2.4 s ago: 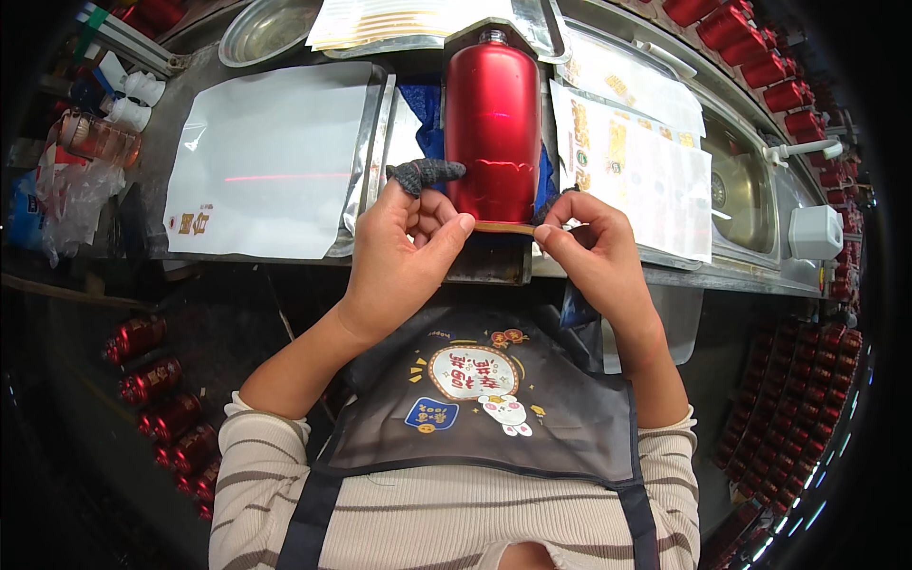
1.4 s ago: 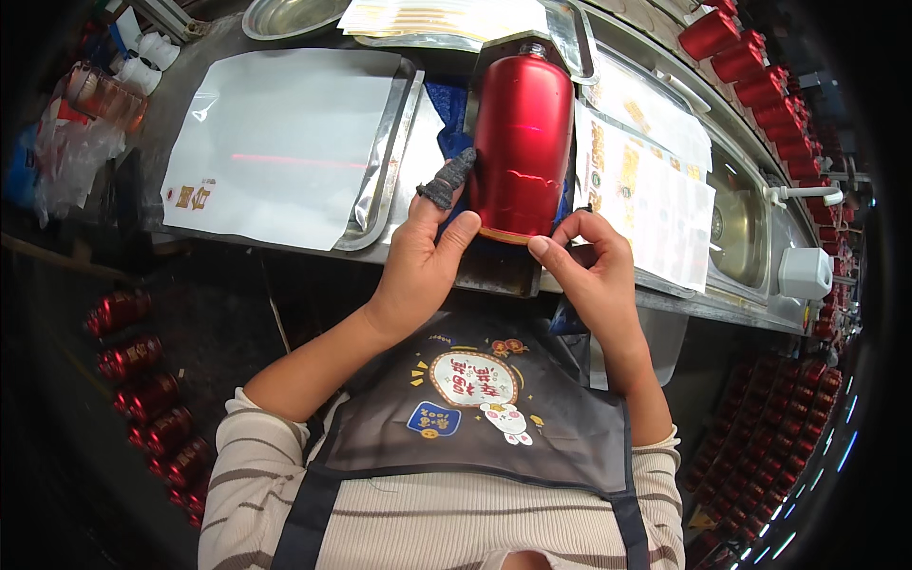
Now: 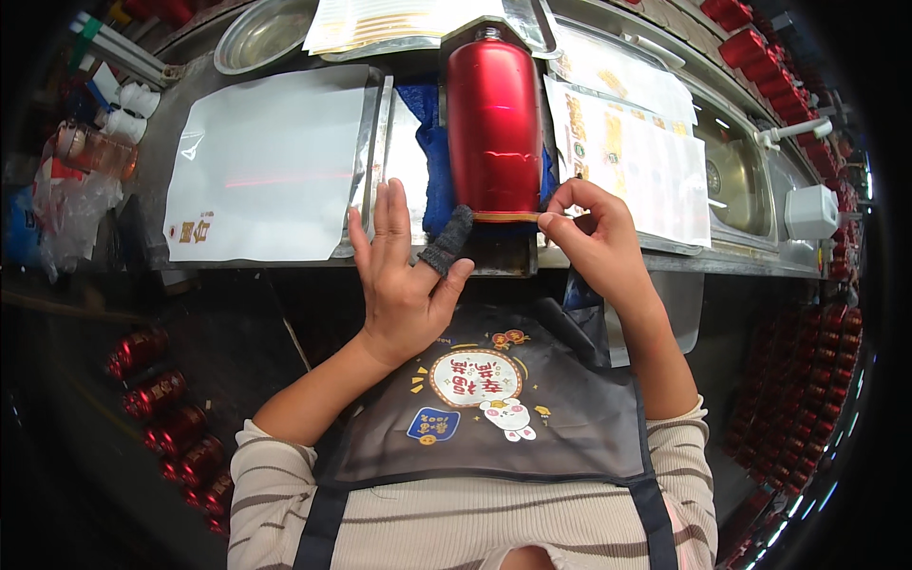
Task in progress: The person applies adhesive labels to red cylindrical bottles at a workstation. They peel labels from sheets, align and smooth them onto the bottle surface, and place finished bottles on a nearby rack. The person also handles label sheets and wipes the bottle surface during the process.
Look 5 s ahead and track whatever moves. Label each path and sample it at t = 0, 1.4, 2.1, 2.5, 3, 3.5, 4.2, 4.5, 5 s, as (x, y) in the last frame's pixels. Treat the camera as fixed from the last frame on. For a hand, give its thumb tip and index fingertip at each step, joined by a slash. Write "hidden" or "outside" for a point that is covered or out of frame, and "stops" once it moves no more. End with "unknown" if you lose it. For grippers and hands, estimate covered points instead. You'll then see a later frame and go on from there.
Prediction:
left hand: (464, 265)/(437, 260) (456, 257)/(454, 230) (476, 239)/(465, 169) (458, 256)/(456, 227) (480, 222)/(501, 165) (462, 253)/(460, 223) (464, 249)/(453, 202) (458, 248)/(463, 211) (485, 221)/(486, 157)

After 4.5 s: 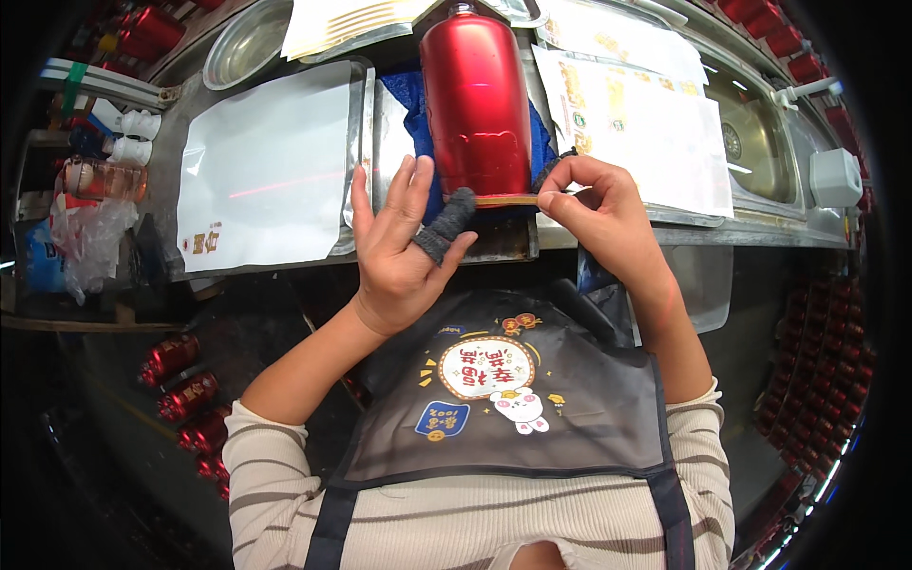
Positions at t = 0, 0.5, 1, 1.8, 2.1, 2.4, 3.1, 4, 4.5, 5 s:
thin gold strip label: (504, 199) (494, 196) (499, 205) (477, 201) (493, 200) (502, 199) (503, 200) (480, 201) (484, 204) (495, 204)
dark blue scraper card: (593, 271) (583, 266) (581, 280) (582, 279) (582, 279) (588, 279) (576, 270) (533, 285) hidden hidden
left hand: (458, 235)/(456, 198) (482, 205)/(471, 139) (455, 245)/(446, 212) (455, 211)/(441, 154) (455, 254)/(442, 230) (464, 248)/(449, 222) (490, 204)/(490, 152) (465, 212)/(451, 159) (485, 224)/(465, 163) (473, 206)/(472, 165)
right hand: (546, 199)/(549, 205) (533, 198)/(537, 201) (538, 204)/(539, 209) (511, 195)/(518, 194) (539, 199)/(543, 205) (548, 193)/(553, 201) (545, 185)/(544, 191) (499, 207)/(535, 174) (515, 208)/(532, 213) (516, 201)/(522, 211)

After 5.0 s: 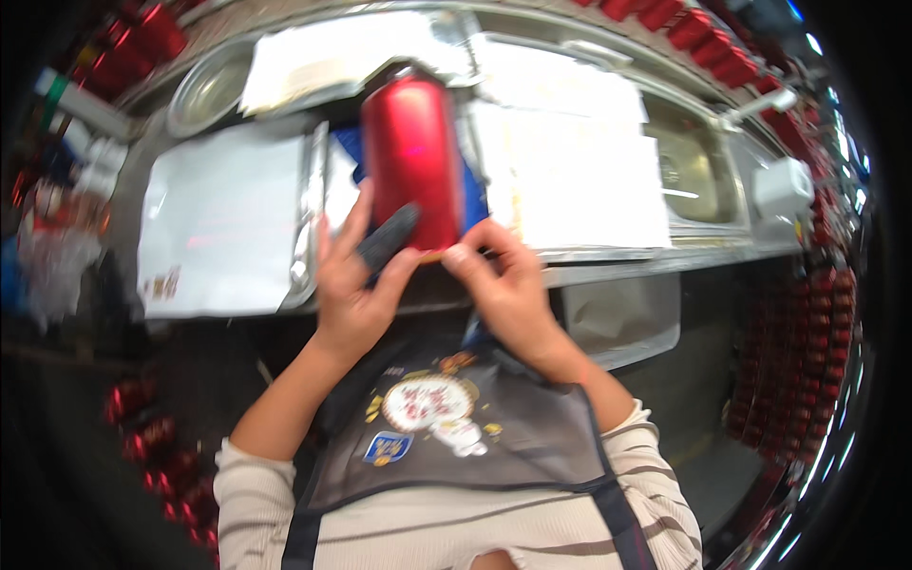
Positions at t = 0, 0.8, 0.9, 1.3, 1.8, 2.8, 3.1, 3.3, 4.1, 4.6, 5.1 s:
red bottle: (413, 160) (406, 173) (405, 210) stops
thin gold strip label: (430, 255) (413, 259) (418, 288) stops
dark blue scraper card: hidden hidden (568, 240) outside hidden hidden hidden hidden hidden outside hidden
sheet with many gold character labels: hidden hidden hidden hidden hidden outside outside outside outside (383, 100) (360, 146)
left hand: (411, 258)/(408, 220) (418, 265)/(384, 190) (421, 281)/(387, 199) (345, 50)/(335, 38) (314, 92)/(315, 85) (262, 181)/(268, 183) (264, 168)/(270, 169) (268, 157)/(272, 153) (371, 14)/(376, 24) (259, 88)/(251, 68) (270, 122)/(256, 114)
right hand: (449, 251)/(456, 260) (499, 218)/(505, 210) (553, 159)/(558, 152) outside outside outside outside outside unknown

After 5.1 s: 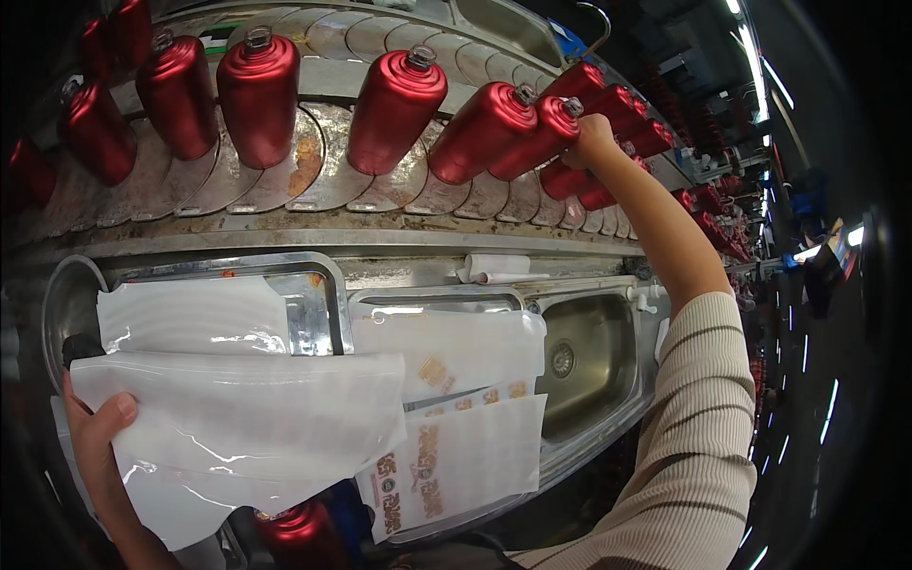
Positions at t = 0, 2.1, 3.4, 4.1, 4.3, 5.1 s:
sheet with many gold character labels: (235, 427) (40, 369) (81, 462) (69, 446) (71, 446) (78, 378)
small translucent label piece: hidden (377, 353) (366, 413) (357, 422) (356, 421) (341, 417)
right hand: (571, 155)/(573, 143) outside/(477, 556) outside outside outside outside

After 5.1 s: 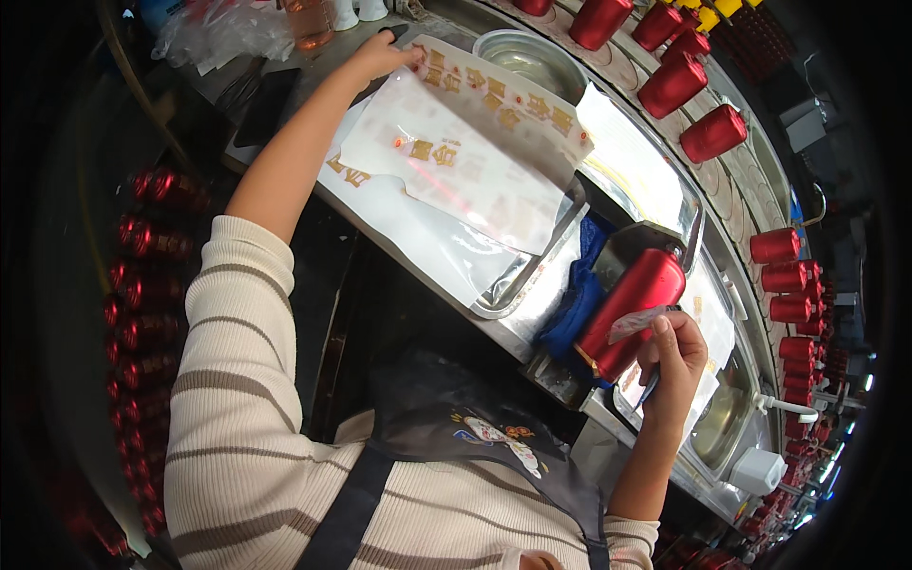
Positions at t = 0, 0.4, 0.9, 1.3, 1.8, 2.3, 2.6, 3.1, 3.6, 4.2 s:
dark blue scraper card: (648, 388) (643, 398) (639, 408) (640, 411) (642, 433) (637, 436) (640, 448) (627, 450) (667, 440) (609, 368)
sheet with many gold character labels: (470, 142) (481, 148) (478, 148) (495, 154) (503, 178) (518, 158) (523, 125) (453, 190) (473, 211) (467, 219)
small translucent label piece: (636, 322) (634, 324) (631, 333) (633, 336) (639, 359) (634, 362) (638, 371) (624, 377) (675, 368) (572, 290)
left hand: (421, 55)/(396, 45) (406, 83)/(391, 72) (405, 90)/(388, 80) (462, 76)/(450, 54) (535, 106)/(552, 100) (553, 75)/(570, 75) (558, 14)/(568, 12) (367, 132)/(369, 116) (394, 158)/(397, 149) (405, 203)/(406, 167)
right hand: (660, 318)/(652, 330) (655, 324)/(649, 337) (657, 330)/(647, 344) (653, 341)/(647, 351) (662, 363)/(655, 372) (662, 366)/(650, 374) (667, 381)/(655, 388) (651, 390)/(640, 395) (700, 378)/(688, 382) (598, 283)/(595, 278)

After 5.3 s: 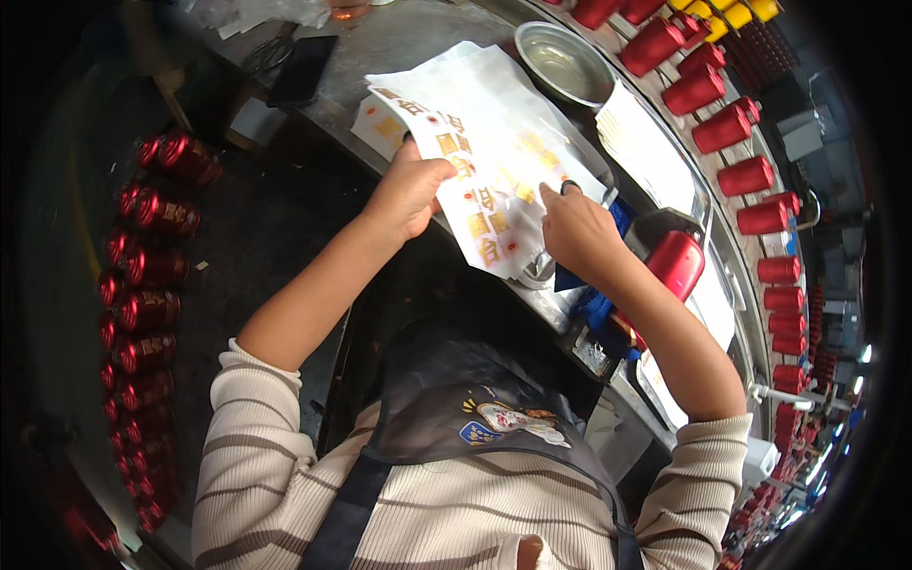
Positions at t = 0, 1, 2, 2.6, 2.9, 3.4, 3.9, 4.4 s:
dark blue scraper card: (569, 276) hidden (514, 287) (723, 210) (747, 230) (751, 214) (729, 204) (837, 375)
sheet with many gold character labels: (484, 157) (562, 125) (557, 185) (467, 221) stops
mostly blank white backing sheet: (382, 128) (467, 153) (547, 66) (653, 116) (656, 161) (632, 145) (620, 152) (779, 277)
gold character label: (383, 123) (412, 122) outside outside (564, 31) (549, 6) outside (486, 106)
left hand: (458, 170)/(457, 131) (400, 85)/(384, 78) unknown
right hand: (551, 218)/(547, 191) (535, 176)/(536, 171) (475, 238)/(495, 186) (755, 118)/(734, 108) (773, 131)/(750, 123) (751, 119)/(737, 120) (727, 128)/(718, 131) (846, 347)/(863, 316)

